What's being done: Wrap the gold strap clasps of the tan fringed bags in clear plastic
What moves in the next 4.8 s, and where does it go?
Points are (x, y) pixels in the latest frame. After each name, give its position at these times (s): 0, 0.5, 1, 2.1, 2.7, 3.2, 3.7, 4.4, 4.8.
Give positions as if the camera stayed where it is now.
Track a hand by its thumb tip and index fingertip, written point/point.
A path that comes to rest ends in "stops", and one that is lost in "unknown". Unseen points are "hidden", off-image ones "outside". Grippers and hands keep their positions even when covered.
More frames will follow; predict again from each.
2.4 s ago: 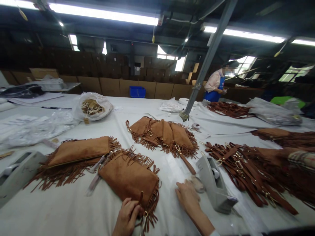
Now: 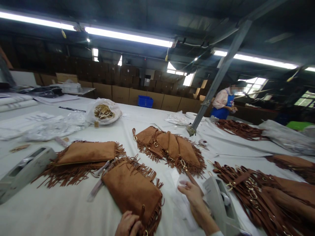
small clear plastic wrapper: (183, 183) (157, 193) (149, 197) (147, 197) (146, 197) (151, 199) (153, 201) (152, 200) (151, 200)
left hand: (139, 220)/(140, 223) (139, 217)/(142, 217) (137, 215)/(142, 218) (137, 217)/(142, 214) (137, 217)/(142, 213) (135, 217)/(138, 217) stops
right hand: (178, 186)/(179, 183) (156, 192)/(156, 189) (148, 195)/(147, 193) (147, 193)/(147, 198) (146, 194)/(146, 203) (158, 197)/(158, 202) unknown

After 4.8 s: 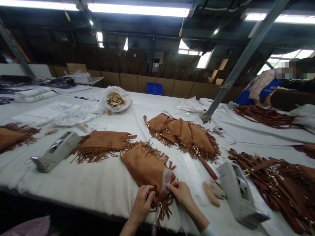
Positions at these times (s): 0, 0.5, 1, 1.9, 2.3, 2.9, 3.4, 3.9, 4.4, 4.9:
small clear plastic wrapper: (167, 180) (169, 184) (169, 182) (163, 178) (164, 178) (160, 180) (159, 190) (158, 198) (139, 235) (138, 232)
left hand: (154, 191)/(156, 193) (153, 191)/(156, 192) (154, 191)/(156, 192) (154, 192)/(157, 192) (155, 191)/(157, 194) (154, 191)/(156, 194) (154, 200)/(155, 189) (137, 194)/(142, 201) (149, 213)/(146, 220) (147, 217)/(141, 211)
right hand: (168, 184)/(171, 192) (167, 191)/(169, 192) (168, 182)/(170, 189) (163, 181)/(162, 187) (164, 180)/(163, 186) (159, 185)/(159, 191) (156, 194)/(159, 203) (151, 198)/(151, 200) (160, 211)/(151, 199) (151, 202)/(147, 203)

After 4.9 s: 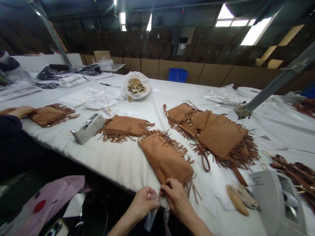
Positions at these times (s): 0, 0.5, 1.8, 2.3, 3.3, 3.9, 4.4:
tan fringed bag: (165, 159) (165, 161) (166, 163) (166, 166) stops
small clear plastic wrapper: (152, 213) (155, 189) (158, 196) (155, 196) (152, 196) (152, 199) (155, 198)
left hand: (161, 203)/(155, 195) (159, 194)/(158, 180) (161, 198)/(161, 200) (155, 197)/(154, 194) (158, 201)/(157, 198) (155, 201)/(154, 205) (155, 195)/(154, 203)
right hand: (166, 190)/(161, 190) (165, 193)/(160, 189) (166, 196)/(163, 190) (166, 200)/(163, 187) (158, 192)/(158, 197) (160, 193)/(157, 197) (165, 200)/(156, 197)

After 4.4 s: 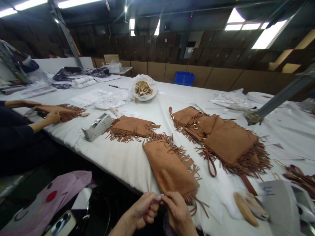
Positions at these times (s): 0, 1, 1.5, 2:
right hand: (169, 201)/(160, 197) outside outside outside

